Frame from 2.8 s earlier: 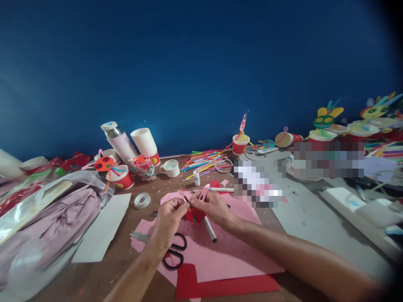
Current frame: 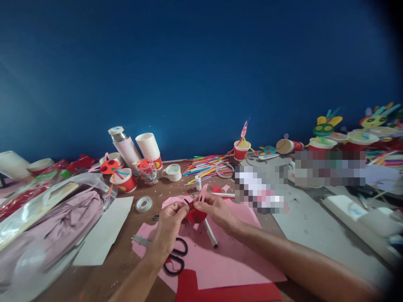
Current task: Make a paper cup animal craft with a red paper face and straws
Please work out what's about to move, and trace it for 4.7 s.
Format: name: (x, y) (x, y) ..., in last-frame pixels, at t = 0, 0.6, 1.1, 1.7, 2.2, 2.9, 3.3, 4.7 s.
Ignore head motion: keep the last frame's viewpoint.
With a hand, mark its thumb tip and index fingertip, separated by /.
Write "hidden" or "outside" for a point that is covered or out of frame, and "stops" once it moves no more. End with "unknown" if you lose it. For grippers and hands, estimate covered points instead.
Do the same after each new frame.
red paper animal face with pink ears: (196, 213) (199, 213) (197, 214) (188, 202) (189, 197) (188, 199) (187, 202) (189, 202)
left hand: (190, 206)/(188, 211) (194, 207)/(198, 212) (193, 208)/(195, 212) (182, 200)/(182, 202) (184, 201)/(184, 205) (166, 197)/(170, 202) (185, 208)/(185, 215) (188, 210)/(187, 222)
right hand: (196, 203)/(194, 205) (198, 202)/(198, 208) (196, 202)/(194, 205) (197, 202)/(200, 209) (197, 198)/(201, 206) (197, 201)/(202, 209) (197, 203)/(200, 211) (194, 211)/(192, 207)

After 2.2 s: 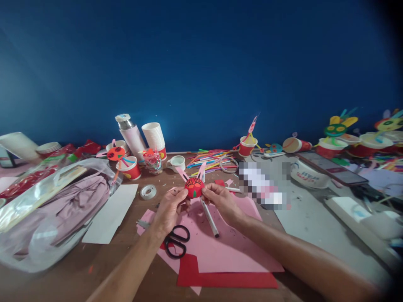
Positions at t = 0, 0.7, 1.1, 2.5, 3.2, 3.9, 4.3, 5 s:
left hand: (189, 191)/(189, 195) (172, 186)/(175, 191) (190, 198)/(189, 205) (193, 200)/(191, 211) stops
right hand: (202, 189)/(205, 197) (202, 192)/(206, 200) (202, 194)/(205, 202) (198, 201)/(196, 197) (200, 202)/(197, 200) (201, 201)/(200, 202) (201, 200)/(199, 201) (203, 199)/(202, 204)

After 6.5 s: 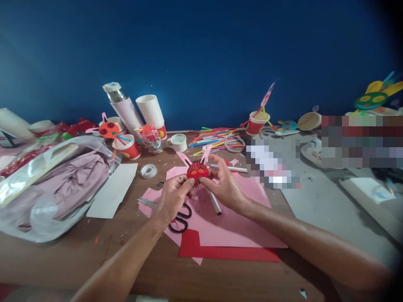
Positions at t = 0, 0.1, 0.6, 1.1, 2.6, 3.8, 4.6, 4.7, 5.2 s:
right hand: (201, 178)/(207, 157) (201, 178)/(206, 158) (201, 179)/(201, 168) (201, 178)/(201, 168) (199, 184)/(193, 181) (201, 179)/(202, 187) (207, 173)/(210, 174) (205, 176)/(208, 178) (199, 182)/(197, 180)

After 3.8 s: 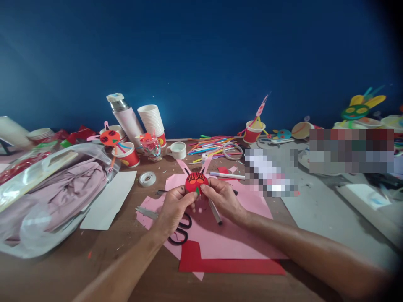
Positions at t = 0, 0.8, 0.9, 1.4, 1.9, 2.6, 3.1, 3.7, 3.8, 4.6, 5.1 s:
left hand: (198, 193)/(198, 197) (190, 188)/(192, 196) (190, 187)/(191, 196) (193, 189)/(193, 199) (195, 190)/(194, 200) (196, 190)/(195, 199) (196, 190)/(196, 198) (193, 188)/(192, 192) (192, 188)/(192, 192) (198, 191)/(197, 194) (200, 194)/(201, 195)
right hand: (202, 186)/(202, 194) (207, 179)/(210, 181) (206, 182)/(209, 184) (200, 189)/(198, 187) (201, 189)/(199, 190) (202, 189)/(201, 190) (202, 189)/(201, 189) (207, 179)/(206, 181) (207, 178)/(206, 185) (201, 191)/(198, 191) (200, 190)/(198, 192)

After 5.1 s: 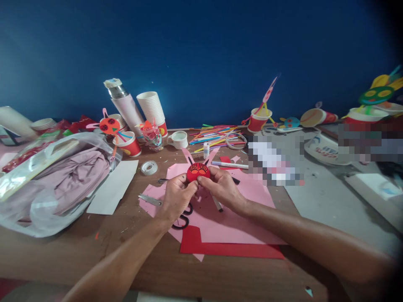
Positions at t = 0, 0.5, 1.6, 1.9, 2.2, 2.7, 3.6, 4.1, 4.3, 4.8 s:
left hand: (201, 182)/(201, 183) (202, 184)/(202, 185) (195, 178)/(195, 187) (194, 177)/(194, 182) (195, 179)/(194, 179) (195, 179)/(193, 181) (194, 177)/(192, 180) (194, 177)/(193, 181) (193, 177)/(193, 182) (192, 175)/(191, 179)

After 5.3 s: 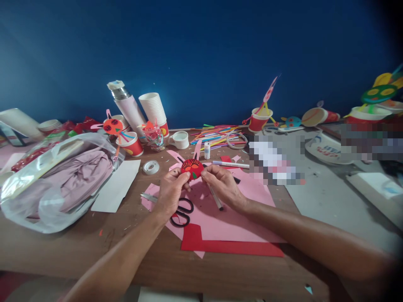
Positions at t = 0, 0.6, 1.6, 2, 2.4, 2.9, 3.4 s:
left hand: (191, 173)/(189, 178) (192, 173)/(191, 178) (185, 170)/(186, 178) (183, 170)/(184, 179) (173, 166)/(180, 173) (167, 163)/(169, 174) (165, 160)/(165, 177)

